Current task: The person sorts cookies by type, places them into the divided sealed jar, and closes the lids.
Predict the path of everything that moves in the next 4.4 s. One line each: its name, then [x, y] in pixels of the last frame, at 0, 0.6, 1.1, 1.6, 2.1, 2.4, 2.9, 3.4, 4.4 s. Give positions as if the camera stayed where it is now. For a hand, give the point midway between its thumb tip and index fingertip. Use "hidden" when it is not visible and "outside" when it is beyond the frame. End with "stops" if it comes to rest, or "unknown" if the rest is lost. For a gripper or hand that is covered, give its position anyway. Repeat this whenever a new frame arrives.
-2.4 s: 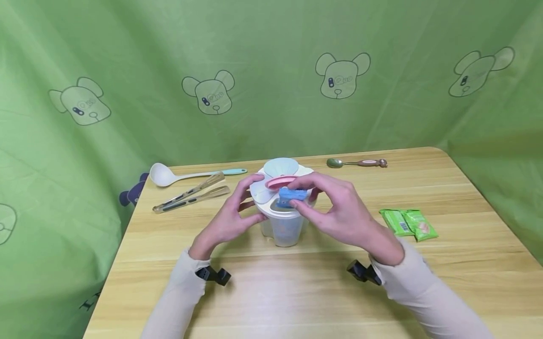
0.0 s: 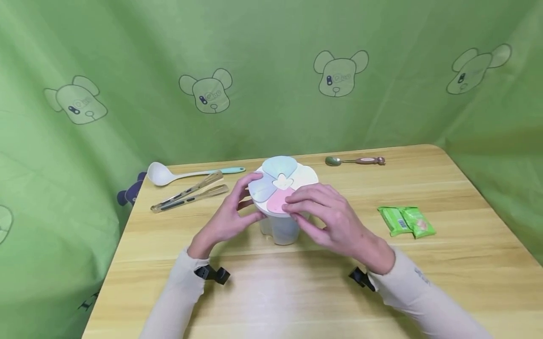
right hand: [303, 213] [321, 190] [323, 197] [313, 205] [305, 210] [306, 209] [304, 201] [304, 169] [377, 179]

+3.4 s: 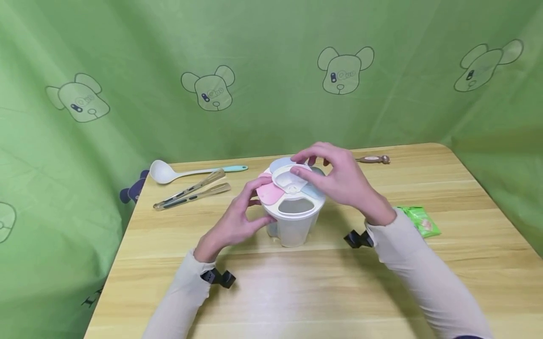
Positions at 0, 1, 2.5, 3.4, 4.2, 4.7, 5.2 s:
green cookie packet: [423, 221] [423, 221] [422, 219] [391, 184] [332, 186] [308, 189] [299, 192]
right hand: [307, 168] [382, 178] [429, 208] [399, 180] [340, 185] [318, 187] [310, 190]

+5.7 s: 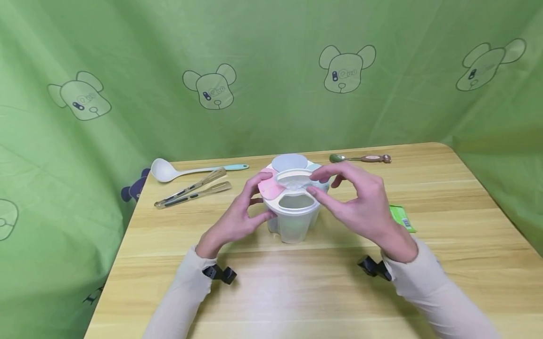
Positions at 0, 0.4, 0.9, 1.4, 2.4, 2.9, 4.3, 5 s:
green cookie packet with barcode: [401, 218] [401, 218] [401, 218] [397, 218] [396, 215] [388, 206] [349, 190] [307, 192]
right hand: [325, 184] [350, 179] [381, 187] [401, 206] [404, 209] [398, 199] [356, 186] [317, 191]

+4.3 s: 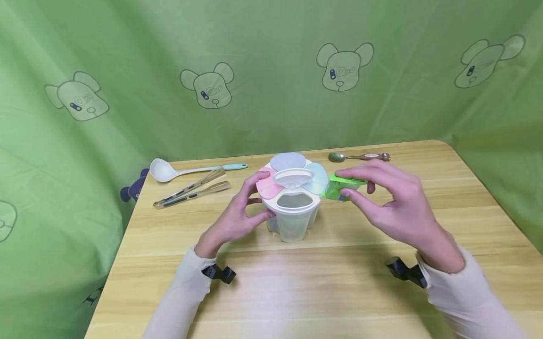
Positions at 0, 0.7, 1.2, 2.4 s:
green cookie packet with barcode: [343, 187] [304, 191] [298, 194] hidden
right hand: [354, 184] [315, 190] [311, 191] [310, 193]

